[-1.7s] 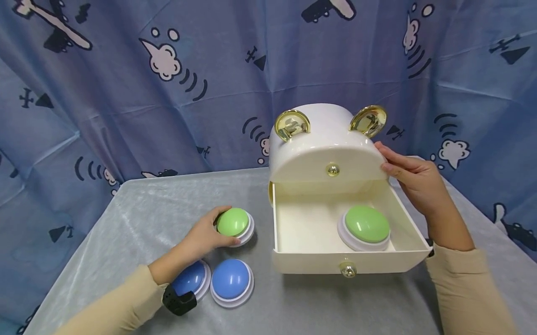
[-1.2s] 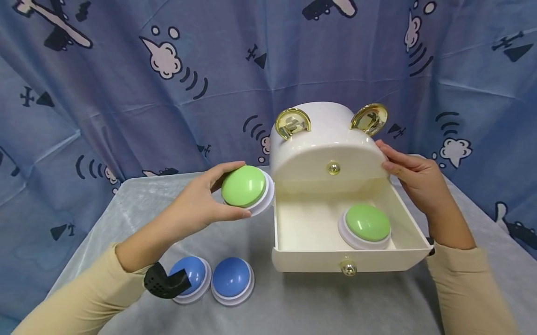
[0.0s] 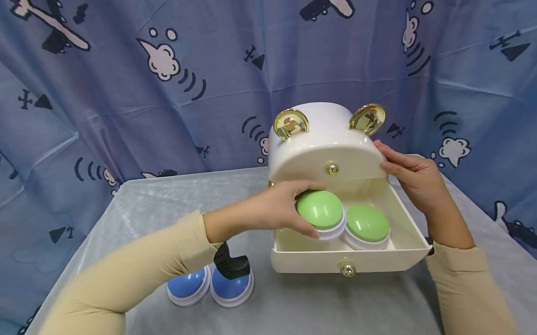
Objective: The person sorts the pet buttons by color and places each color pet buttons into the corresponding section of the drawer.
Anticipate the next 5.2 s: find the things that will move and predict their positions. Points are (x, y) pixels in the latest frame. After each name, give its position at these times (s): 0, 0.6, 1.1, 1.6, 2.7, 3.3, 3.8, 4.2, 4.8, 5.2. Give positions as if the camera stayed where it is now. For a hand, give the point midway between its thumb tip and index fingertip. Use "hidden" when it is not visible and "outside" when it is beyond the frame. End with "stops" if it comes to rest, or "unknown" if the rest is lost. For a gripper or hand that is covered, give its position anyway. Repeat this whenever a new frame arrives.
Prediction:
green pet button: (321, 213) (318, 220) (322, 225) stops
left hand: (330, 211) (328, 222) (328, 225) (325, 226) (341, 281) (370, 296) (361, 275) (361, 269) (363, 261) (361, 251)

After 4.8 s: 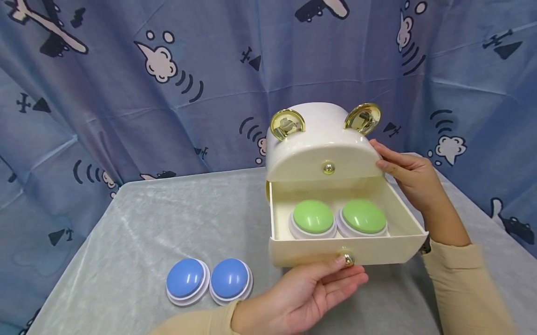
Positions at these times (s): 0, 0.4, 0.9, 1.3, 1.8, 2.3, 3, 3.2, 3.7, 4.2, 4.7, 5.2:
cream rectangular drawer with gold knob: (340, 227) (338, 222) (335, 215) (334, 212) (334, 211) (331, 207) (327, 198) (327, 197) (325, 194) stops
left hand: (358, 258) (356, 249) (349, 235) (350, 231) (347, 231) (343, 224) (337, 205) (336, 203) (333, 197) (333, 196) (333, 196) (337, 216)

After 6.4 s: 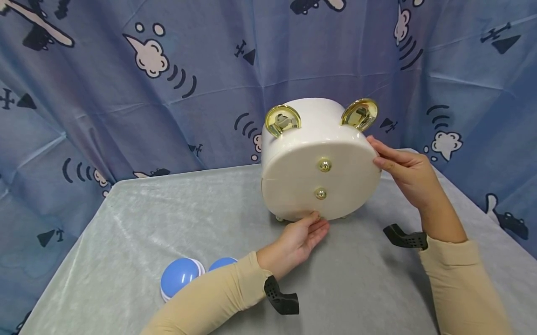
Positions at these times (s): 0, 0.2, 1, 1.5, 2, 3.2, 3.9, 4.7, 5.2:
cream curved drawer with gold knob: (318, 211) (318, 211) (318, 212) (320, 218) (324, 228) (329, 243) stops
left hand: (328, 213) (328, 213) (329, 215) (333, 227) (339, 245) (349, 276) (350, 307) (217, 246) (188, 260)

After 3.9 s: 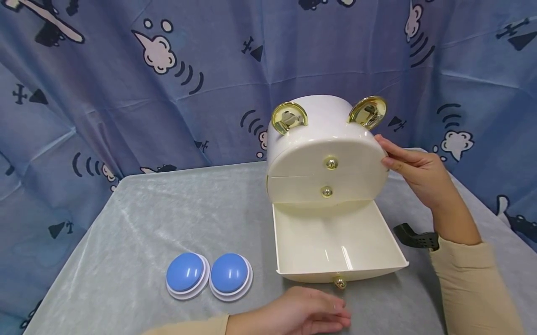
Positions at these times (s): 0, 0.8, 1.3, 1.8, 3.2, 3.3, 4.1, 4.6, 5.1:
blue pet button: (187, 274) (187, 274) (187, 274) (186, 274) (298, 237) (307, 237) (324, 248) (322, 255) (325, 256)
left hand: (354, 307) (222, 243) (193, 255) (194, 269) (306, 236) (315, 236) (333, 246) (329, 254) (314, 238)

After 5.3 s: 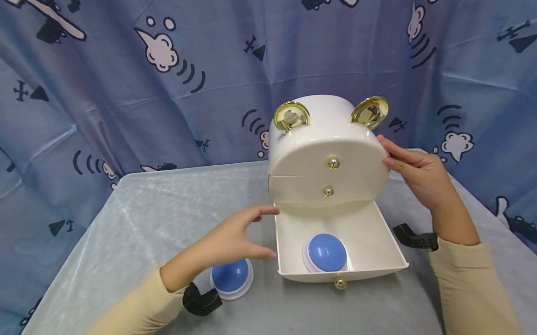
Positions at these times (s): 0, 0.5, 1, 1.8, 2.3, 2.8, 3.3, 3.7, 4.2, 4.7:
blue pet button: (231, 277) (231, 277) (230, 273) (242, 238) (304, 229) (321, 230) (325, 224) (325, 222) (322, 217) (318, 216)
left hand: (288, 232) (249, 256) (243, 272) (254, 236) (310, 226) (328, 228) (333, 222) (334, 220) (331, 215) (326, 214)

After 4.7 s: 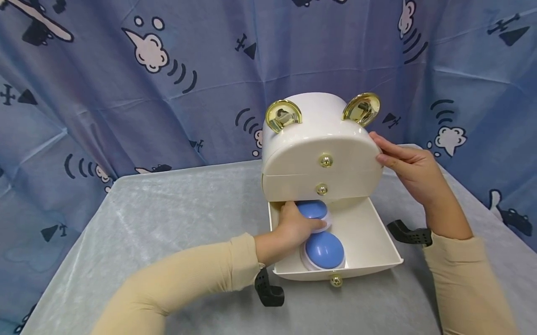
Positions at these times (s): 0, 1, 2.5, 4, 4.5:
cream curved drawer with gold knob: (331, 241) (331, 241) (331, 240) (323, 220) (321, 213)
left hand: (320, 211) (326, 231) (348, 276) (337, 236) (331, 221)

